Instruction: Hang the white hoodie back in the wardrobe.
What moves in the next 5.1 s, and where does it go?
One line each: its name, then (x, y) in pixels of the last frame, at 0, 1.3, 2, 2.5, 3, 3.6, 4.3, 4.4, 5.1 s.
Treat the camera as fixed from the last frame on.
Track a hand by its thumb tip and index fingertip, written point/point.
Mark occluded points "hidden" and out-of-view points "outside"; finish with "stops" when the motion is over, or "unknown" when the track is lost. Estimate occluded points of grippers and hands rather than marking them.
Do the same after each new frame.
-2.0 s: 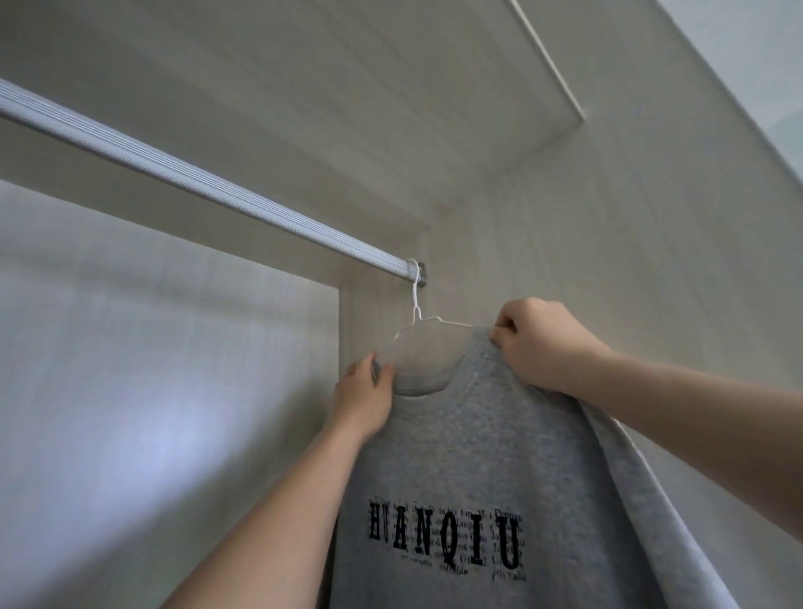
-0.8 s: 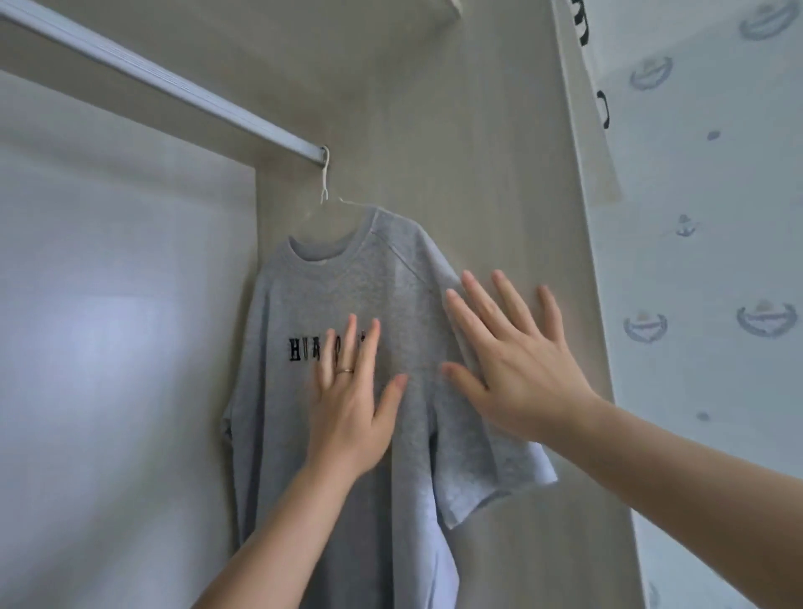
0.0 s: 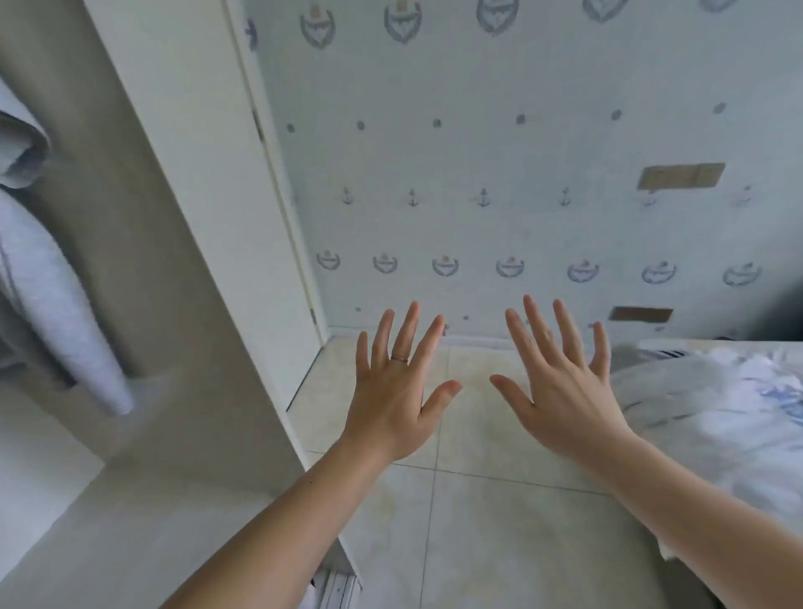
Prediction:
white hoodie with blue lettering on a hanger: hidden (728, 446) (728, 446) (728, 446) (729, 456) (757, 430) (750, 398) (735, 388) (572, 407)
left hand: (454, 376)/(438, 317) outside outside (793, 377)/(797, 370) outside outside (737, 296)/(731, 299) (718, 287)/(705, 292) (551, 317)/(541, 321)
right hand: (494, 374)/(513, 312) outside outside outside outside outside outside outside (653, 340)/(653, 347)

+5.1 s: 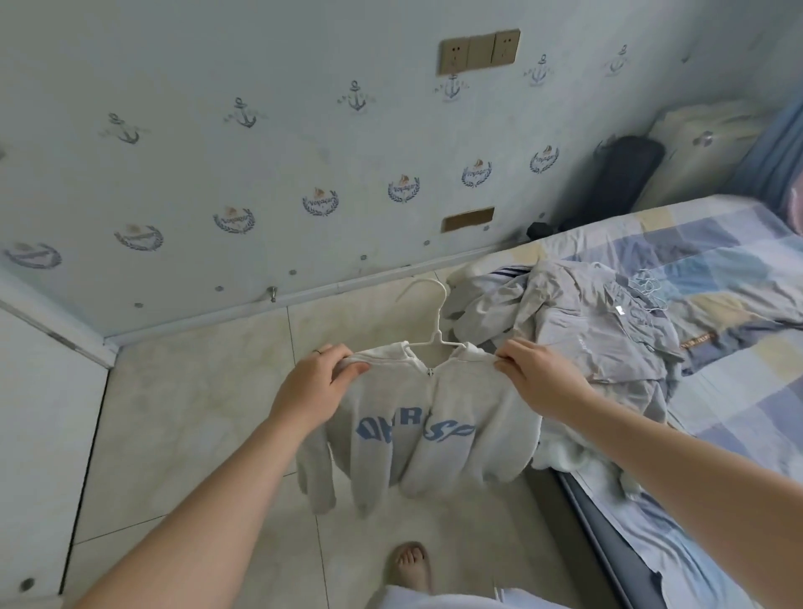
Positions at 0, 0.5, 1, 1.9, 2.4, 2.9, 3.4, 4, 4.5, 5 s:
white hoodie with blue lettering on a hanger: (424, 433) (408, 554) outside hidden hidden hidden hidden hidden hidden hidden
left hand: (364, 364)/(352, 374) (291, 558)/(273, 599) unknown
right hand: (497, 357)/(499, 363) (515, 509)/(520, 515) unknown

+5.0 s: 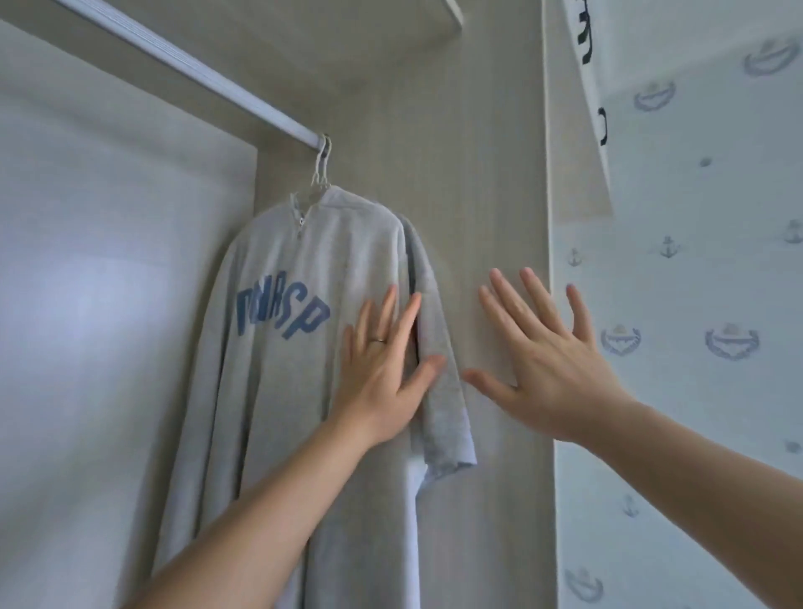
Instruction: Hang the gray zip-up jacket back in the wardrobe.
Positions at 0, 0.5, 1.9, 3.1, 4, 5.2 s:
left hand: (437, 353)/(414, 292) outside unknown
right hand: (465, 366)/(484, 288) outside unknown

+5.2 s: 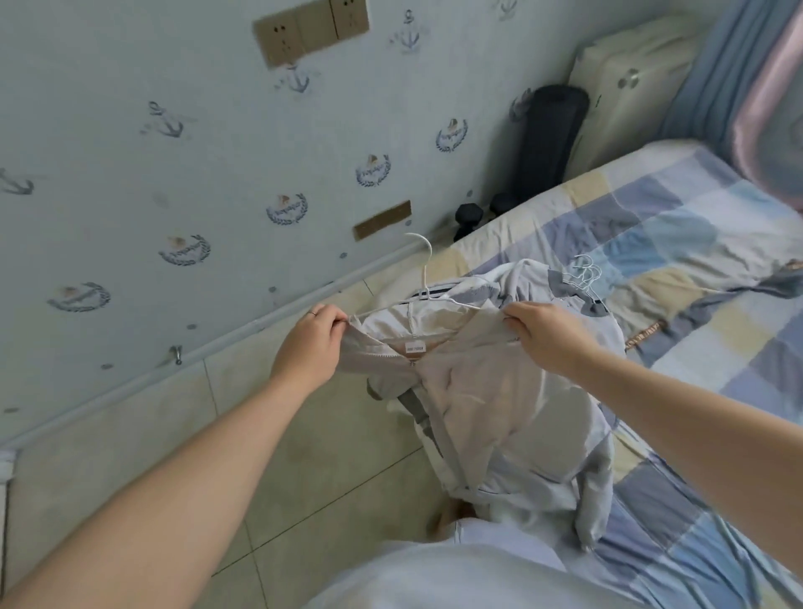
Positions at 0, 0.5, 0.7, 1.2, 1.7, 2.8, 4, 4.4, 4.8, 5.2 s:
gray zip-up jacket on a hanger: (483, 408) (366, 546) outside outside outside hidden hidden hidden hidden hidden
left hand: (337, 321)/(342, 324) (152, 544)/(165, 539) outside outside unknown
right hand: (509, 316)/(507, 321) (399, 526)/(395, 517) (356, 608)/(357, 604) outside unknown

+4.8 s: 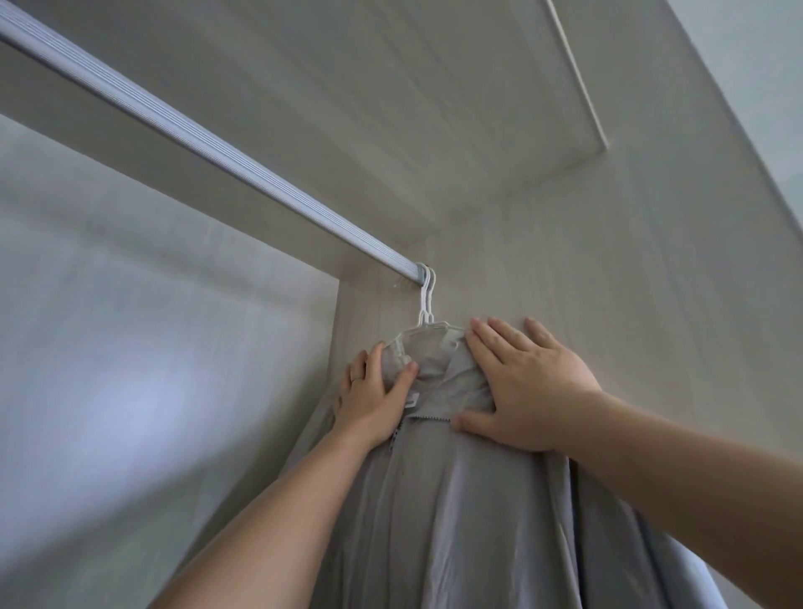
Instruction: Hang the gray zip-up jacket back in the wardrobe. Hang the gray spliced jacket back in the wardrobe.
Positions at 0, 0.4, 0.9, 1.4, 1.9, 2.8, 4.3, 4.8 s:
gray zip-up jacket on a hanger: (445, 502) (426, 532) outside outside hidden hidden hidden hidden
left hand: (413, 364)/(386, 343) (408, 363)/(374, 336) outside/(623, 508) unknown
right hand: (448, 412)/(466, 321) (464, 434)/(480, 334) outside unknown

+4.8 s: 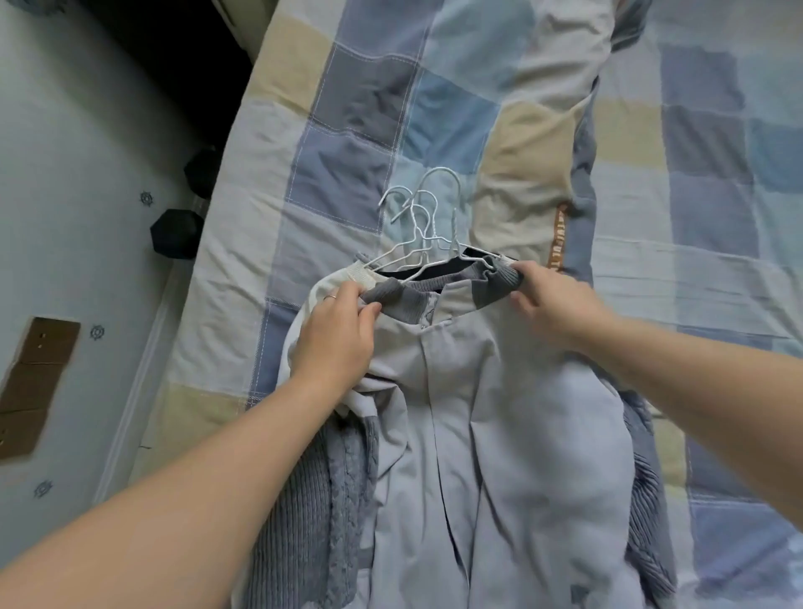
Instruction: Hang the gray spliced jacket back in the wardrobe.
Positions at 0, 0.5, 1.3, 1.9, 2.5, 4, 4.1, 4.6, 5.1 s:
gray spliced jacket with dark collar on a hanger: (458, 446) outside hidden hidden hidden hidden hidden hidden hidden
left hand: (371, 302)/(361, 305) (343, 595)/(318, 599) unknown
right hand: (510, 291)/(507, 266) (731, 462)/(696, 445) unknown

